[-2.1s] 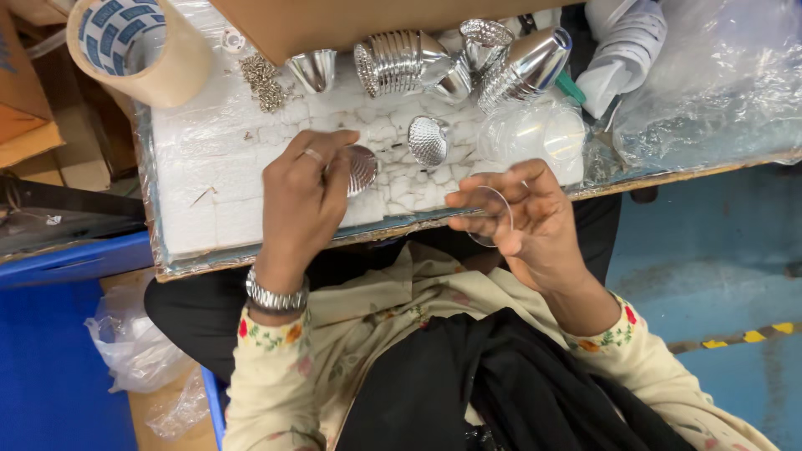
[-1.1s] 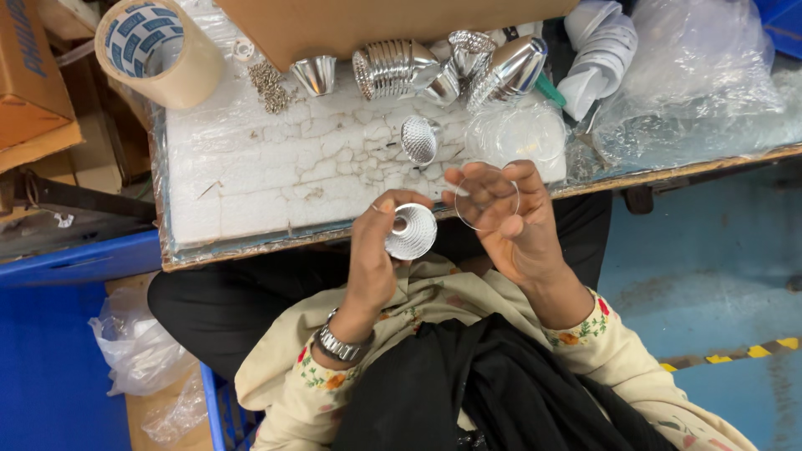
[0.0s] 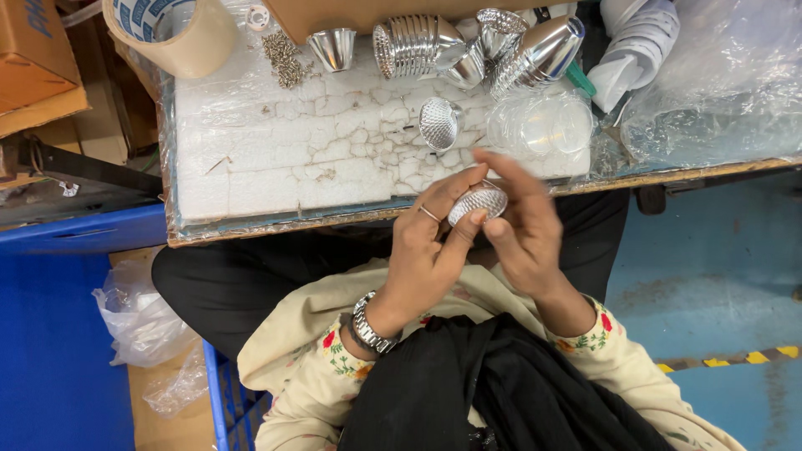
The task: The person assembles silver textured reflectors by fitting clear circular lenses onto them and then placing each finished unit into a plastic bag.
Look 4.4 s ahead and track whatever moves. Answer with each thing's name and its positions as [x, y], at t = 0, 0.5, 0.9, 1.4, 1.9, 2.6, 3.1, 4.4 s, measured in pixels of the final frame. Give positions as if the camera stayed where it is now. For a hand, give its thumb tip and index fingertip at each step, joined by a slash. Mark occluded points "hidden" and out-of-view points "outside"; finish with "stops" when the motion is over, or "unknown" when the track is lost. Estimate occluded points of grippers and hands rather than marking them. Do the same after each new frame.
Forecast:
silver textured reflector: [476, 204] [477, 216] [480, 202] [491, 198] [478, 180] [488, 181] [477, 187] [475, 201]
clear circular lens: [480, 200] [482, 200] [483, 200] [481, 190] [480, 181] [495, 180] [483, 184] [474, 180]
left hand: [481, 212]/[479, 170] [482, 217]/[485, 190] [484, 214]/[485, 173] [482, 196]/[488, 179] [454, 183]/[469, 146] [478, 204]/[483, 150] [462, 184]/[471, 197] [481, 229]/[464, 167]
right hand: [492, 221]/[501, 163] [487, 215]/[473, 161] [489, 190]/[479, 147] [486, 199]/[482, 156] [492, 201]/[502, 140] [512, 174]/[500, 131] [475, 222]/[491, 188] [486, 205]/[485, 174]

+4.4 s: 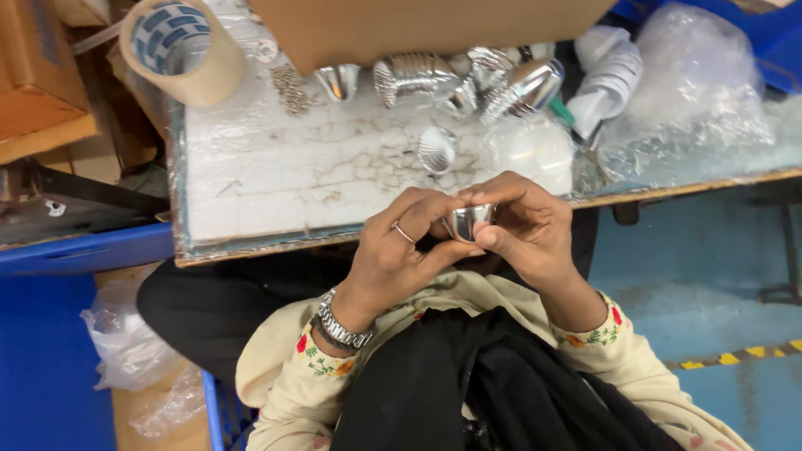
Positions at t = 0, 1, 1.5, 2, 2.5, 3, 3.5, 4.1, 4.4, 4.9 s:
silver textured reflector: [467, 222] [438, 104] [448, 114] outside outside [376, 0] stops
clear circular lens: [469, 208] [433, 78] [450, 85] outside hidden hidden hidden hidden hidden hidden
clear circular lens: hidden hidden hidden hidden hidden [538, 141] [450, 150] [421, 129] [426, 124] [433, 129]
left hand: [476, 252]/[461, 198] [449, 121]/[427, 28] [462, 128]/[445, 46] outside [448, 165]/[444, 105] [454, 174]/[429, 112] [441, 155]/[449, 109] [420, 132]/[422, 146] [436, 135]/[431, 140] [443, 135]/[432, 144]
right hand: [480, 229]/[478, 202] [436, 120]/[443, 90] [459, 128]/[491, 51] [524, 106]/[548, 77] [530, 169]/[553, 124] [524, 168]/[568, 105] [436, 199]/[477, 105] [436, 159]/[438, 131] [449, 153]/[445, 139] [453, 157]/[454, 151]

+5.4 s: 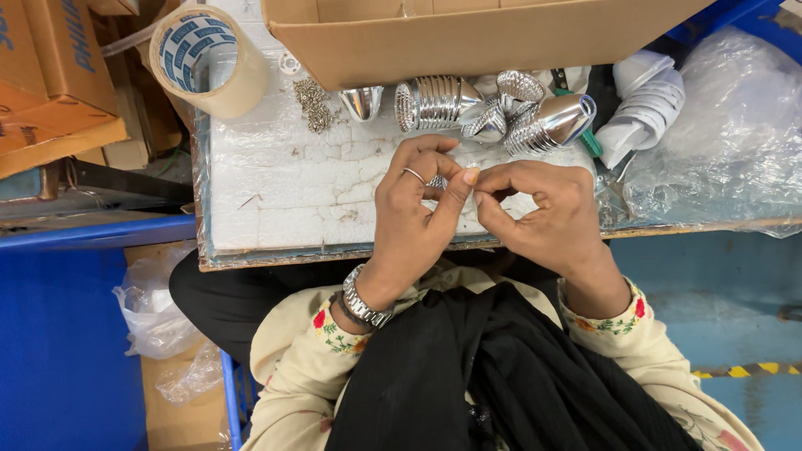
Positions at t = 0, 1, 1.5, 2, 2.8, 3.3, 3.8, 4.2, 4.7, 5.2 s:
silver textured reflector: [434, 182] [434, 182] [434, 182] [434, 182] [434, 182] [434, 182] [434, 182] [434, 182] [456, 188] [452, 192]
clear circular lens: [466, 165] [440, 189] [481, 207] [471, 197] [475, 248] [550, 222] [529, 205] [501, 193] [472, 185] [471, 176]
left hand: [473, 171]/[463, 174] [425, 166]/[432, 173] [461, 185]/[464, 193] [469, 191]/[471, 193] [443, 211]/[448, 233] [172, 137]/[175, 148] [219, 140]/[220, 125] [425, 210]/[428, 169] [452, 211]/[452, 167] [451, 217]/[453, 165]
right hand: [481, 193]/[485, 186] [535, 166]/[534, 167] [483, 184]/[483, 175] [476, 213]/[490, 158] [473, 279]/[498, 250] [570, 220]/[578, 201] [557, 209]/[528, 166] [489, 217]/[508, 163] [468, 208]/[476, 163] [462, 202]/[476, 140]

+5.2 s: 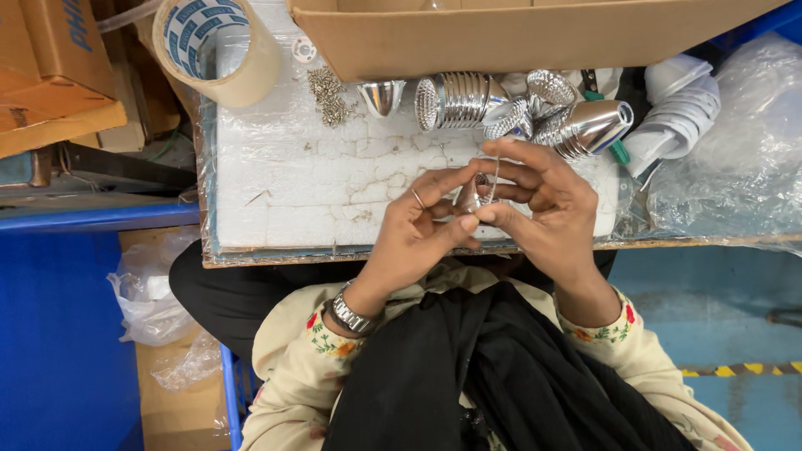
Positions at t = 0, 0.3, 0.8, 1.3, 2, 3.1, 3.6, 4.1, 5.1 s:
silver textured reflector: [474, 195] [466, 203] [474, 211] [494, 214] [486, 204] [494, 210] [534, 212] [481, 139] outside
silver textured reflector: [508, 120] [508, 120] [508, 120] [508, 120] [508, 120] [508, 120] [508, 120] [508, 120] [452, 173]
clear circular lens: [494, 179] [495, 202] [479, 207] [497, 207] hidden [500, 205] [545, 211] hidden hidden
left hand: [471, 222]/[475, 167] [453, 216]/[464, 168] [465, 217]/[479, 166] [478, 218]/[491, 185] [486, 222]/[494, 202] [494, 213]/[492, 175] [539, 221]/[553, 182] unknown
right hand: [483, 207]/[502, 143] [484, 233]/[504, 159] [461, 252]/[467, 187] [504, 213]/[475, 172] [517, 222]/[469, 180] [516, 222]/[509, 164] [585, 220]/[533, 169] [755, 132]/[766, 106] [570, 197]/[576, 176]

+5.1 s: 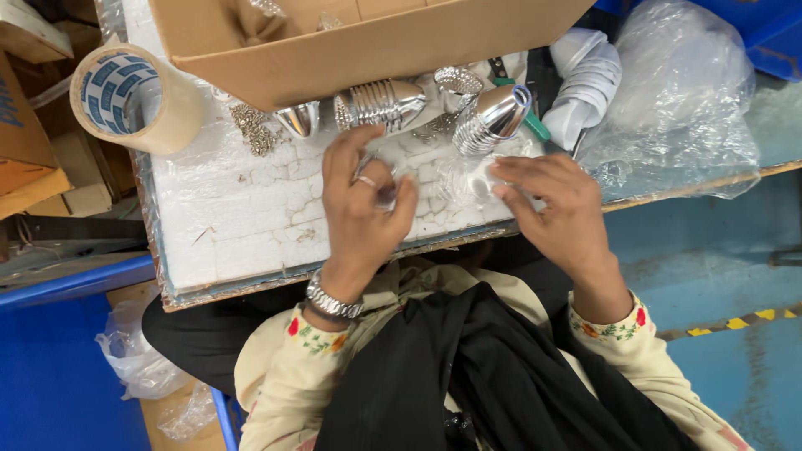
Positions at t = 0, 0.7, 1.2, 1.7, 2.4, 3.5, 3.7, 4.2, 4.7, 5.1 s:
silver textured reflector: [382, 188] [403, 226] [403, 235] [399, 234] [387, 233] [388, 239] [392, 240] [386, 244] [384, 233] [359, 232]
clear circular lens: [486, 183] [433, 206] [431, 206] [426, 214] [411, 207] [408, 212] [410, 213] [413, 209] [406, 192] [437, 200]
left hand: [404, 181]/[385, 187] [450, 230]/[413, 157] [437, 237]/[419, 164] [439, 244]/[425, 169] [406, 232]/[410, 168] [417, 230]/[410, 176] [420, 229]/[412, 179] [425, 222]/[410, 207] [414, 213]/[409, 210] [391, 213]/[384, 221]
right hand: [498, 189]/[498, 169] [439, 220]/[437, 204] [445, 220]/[443, 189] [448, 217]/[463, 173] [450, 211]/[460, 209] [422, 222]/[416, 175] [425, 220]/[421, 172] [430, 199]/[451, 156] [419, 224]/[435, 165] [442, 213]/[451, 159]

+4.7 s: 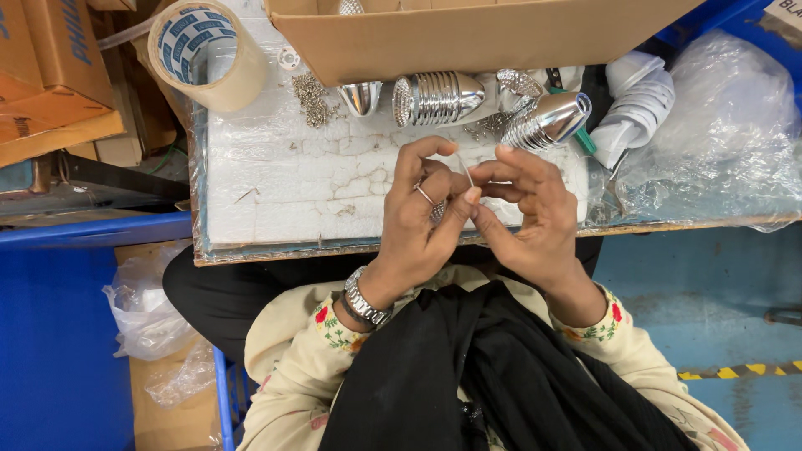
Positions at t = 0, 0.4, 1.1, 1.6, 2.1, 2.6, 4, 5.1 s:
silver textured reflector: [439, 209] [415, 204] [385, 199] [379, 190] [372, 180] [365, 171] [429, 203] [455, 196]
clear circular lens: [466, 173] [494, 185] [508, 194] [518, 184] [511, 186] [508, 178] [493, 187] [458, 194]
left hand: [472, 194]/[467, 190] [450, 190]/[440, 198] [427, 212]/[414, 204] [407, 188]/[407, 188] [391, 165]/[382, 148] [387, 196]/[385, 150] [460, 234]/[431, 161] [460, 219]/[468, 162]
right hand: [471, 207]/[502, 149] [496, 199]/[515, 147] [500, 200]/[518, 167] [524, 183]/[537, 177] [521, 185]/[535, 181] [506, 185]/[516, 161] [511, 185]/[508, 173] [479, 223]/[471, 213]

